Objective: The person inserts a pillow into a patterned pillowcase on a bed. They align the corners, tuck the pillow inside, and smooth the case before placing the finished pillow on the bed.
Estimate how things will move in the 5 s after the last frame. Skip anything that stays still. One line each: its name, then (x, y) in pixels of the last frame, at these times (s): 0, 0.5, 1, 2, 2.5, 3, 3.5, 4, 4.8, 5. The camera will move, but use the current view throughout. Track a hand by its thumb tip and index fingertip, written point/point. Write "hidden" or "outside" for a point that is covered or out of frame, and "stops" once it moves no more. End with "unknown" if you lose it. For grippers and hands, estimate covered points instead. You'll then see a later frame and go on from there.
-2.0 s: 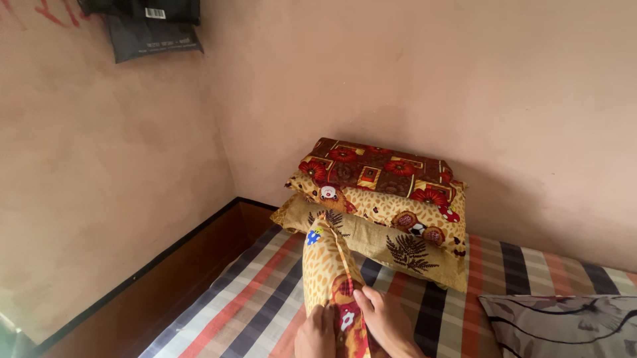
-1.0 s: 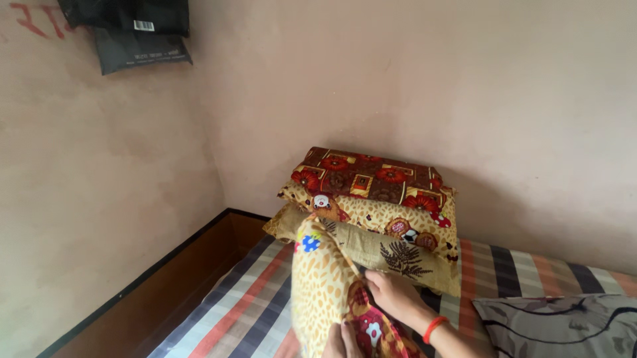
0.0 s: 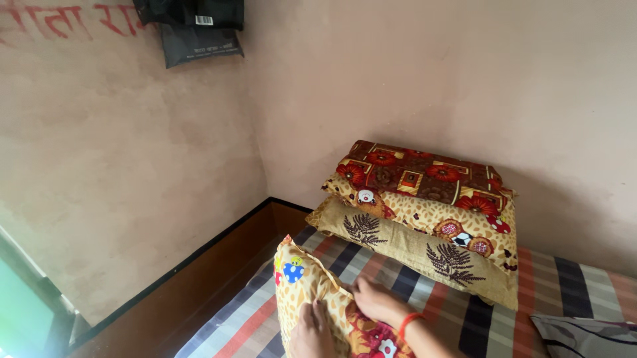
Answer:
pillow in yellow spotted cartoon pillowcase: (343, 323) (329, 323) (328, 329) (347, 356) (335, 348) (327, 344) (319, 333) (340, 321) (382, 333) (387, 338)
left hand: (316, 300)/(315, 315) (312, 305)/(310, 317) (304, 311)/(305, 321) (289, 321)/(297, 335) (296, 330)/(300, 336) (300, 327)/(295, 330) (289, 311)/(286, 322) (324, 302)/(315, 325) (347, 295)/(332, 307) (358, 306)/(350, 313)
right hand: (356, 289)/(360, 295) (343, 286)/(343, 290) (330, 290)/(336, 297) (334, 314)/(342, 319) (310, 307)/(318, 309) (311, 289)/(313, 296) (306, 283)/(307, 288) (330, 282)/(339, 287) (379, 287)/(381, 287) (385, 287)/(385, 295)

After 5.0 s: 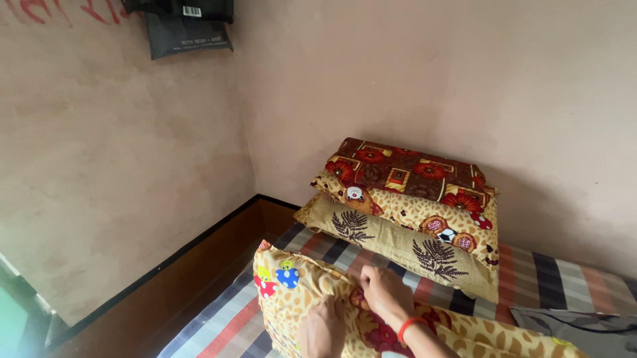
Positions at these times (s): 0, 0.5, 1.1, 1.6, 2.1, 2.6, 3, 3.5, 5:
pillow in yellow spotted cartoon pillowcase: (370, 330) (383, 340) (395, 345) (406, 341) (389, 339) (389, 336) (392, 338) (383, 338) (380, 348)
left hand: (342, 300)/(334, 306) (337, 302)/(329, 309) (372, 321)/(371, 320) (402, 312)/(381, 298) (423, 312)/(416, 306) (429, 308)/(418, 298) (488, 346)/(467, 304) (467, 323)/(457, 322) (508, 336)/(454, 282)
right hand: (368, 280)/(368, 288) (376, 292)/(381, 292) (394, 286)/(397, 300) (451, 305)/(445, 301) (463, 320)/(465, 325) (491, 305)/(493, 310) (491, 317)/(501, 319) (498, 310)/(510, 330) (499, 303)/(504, 289)

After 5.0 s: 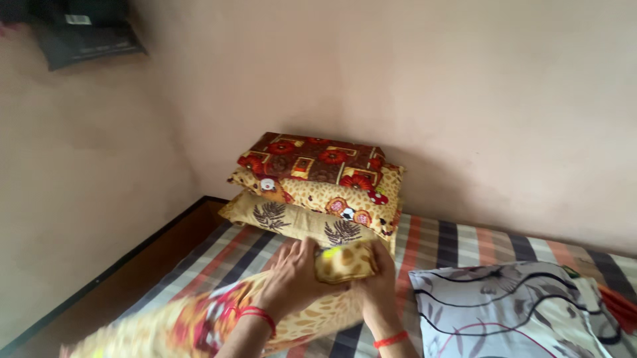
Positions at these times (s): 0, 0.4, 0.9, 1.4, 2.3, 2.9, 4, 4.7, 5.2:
pillow in yellow spotted cartoon pillowcase: (234, 316) (275, 295) (283, 299) (278, 300) (287, 305) (276, 313) (291, 304) (304, 304) (317, 313)
left hand: (345, 290)/(311, 250) (327, 314)/(308, 280) (294, 256)/(283, 266) (281, 278)/(282, 281) (289, 263)/(288, 259) (273, 249)/(268, 256) (289, 271)/(275, 267) (286, 260)/(284, 274) (309, 271)/(303, 277)
right hand: (350, 263)/(355, 251) (349, 236)/(345, 245) (338, 264)/(343, 271) (344, 246)/(332, 257) (353, 253)/(340, 245) (319, 268)/(342, 254) (324, 301)/(324, 283) (349, 295)/(352, 301) (357, 297)/(346, 270)

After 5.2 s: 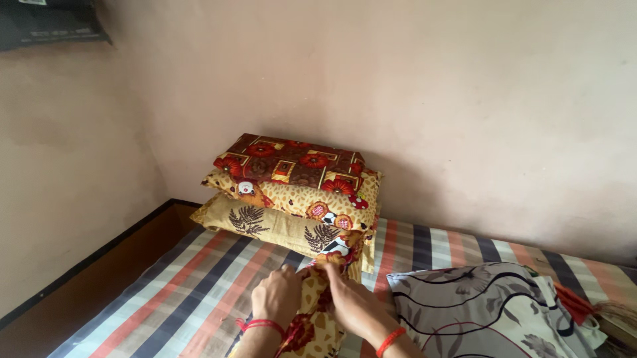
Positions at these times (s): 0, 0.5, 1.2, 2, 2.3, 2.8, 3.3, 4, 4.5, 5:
pillow in yellow spotted cartoon pillowcase: (304, 320) (300, 316) (307, 320) (300, 322) (295, 320) (291, 326) (284, 333) (281, 337) (285, 322) (289, 309)
left hand: (296, 277)/(289, 283) (277, 284)/(273, 289) (310, 298)/(301, 283) (288, 294)/(285, 291) (287, 277)/(284, 261) (279, 297)/(262, 270) (278, 328)/(244, 294) (152, 332)/(164, 316) (170, 308)/(160, 292) (196, 282)/(184, 278)
right hand: (344, 303)/(333, 276) (332, 262)/(325, 269) (356, 279)/(354, 273) (314, 283)/(309, 278) (317, 272)/(317, 265) (308, 281)/(307, 280) (292, 288)/(296, 293) (287, 287)/(292, 289) (177, 323)/(188, 300) (187, 274)/(195, 282)

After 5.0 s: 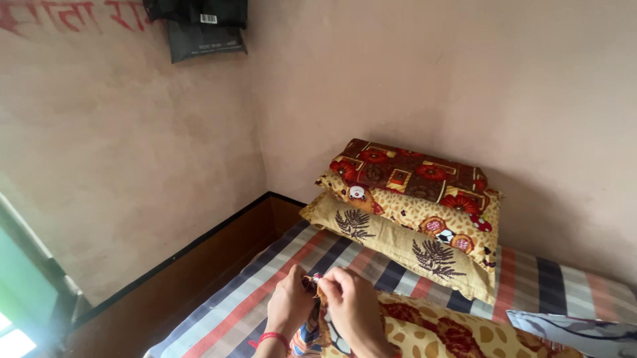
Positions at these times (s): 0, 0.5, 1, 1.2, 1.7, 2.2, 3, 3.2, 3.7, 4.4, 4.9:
pillow in yellow spotted cartoon pillowcase: (413, 333) (430, 324) (451, 324) (454, 319) (463, 327) (443, 333) (395, 343) (389, 348) (384, 343) (365, 320) (370, 291)
left hand: (314, 285)/(303, 278) (317, 300)/(314, 268) (334, 284)/(324, 275) (350, 276)/(331, 268) (344, 281)/(338, 271) (319, 313)/(308, 292) (300, 293)/(297, 304) (282, 322)/(273, 332) (292, 339)/(284, 355) (301, 316)/(300, 327) (302, 283)/(307, 284)
right hand: (322, 278)/(326, 287) (344, 266)/(340, 273) (338, 286)/(353, 269) (370, 275)/(379, 263) (352, 300)/(353, 292) (332, 312)/(333, 284) (318, 336)/(316, 323) (305, 340)/(312, 333) (327, 345)/(333, 342) (340, 288)/(346, 287) (346, 225)/(360, 235)

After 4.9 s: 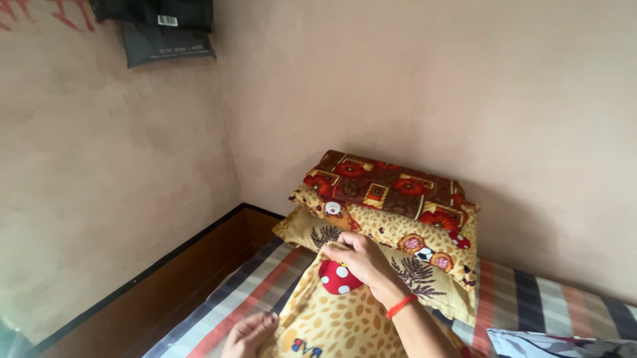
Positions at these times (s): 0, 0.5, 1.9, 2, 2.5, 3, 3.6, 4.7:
pillow in yellow spotted cartoon pillowcase: (348, 323) (362, 327) (401, 349) (406, 351) outside outside outside outside
left hand: (272, 315)/(279, 315) (308, 273)/(318, 280) (229, 275)/(239, 270) (231, 291)/(237, 288) (322, 316)/(314, 330) (316, 314)/(312, 315) (328, 324)/(321, 319) (419, 338)/(412, 332)
right hand: (320, 250)/(336, 261) (346, 261)/(344, 271) (340, 278)/(339, 285) (329, 284)/(333, 295) (338, 311)/(345, 317) (348, 315)/(358, 323) (377, 325)/(386, 324) (438, 336)/(442, 335)

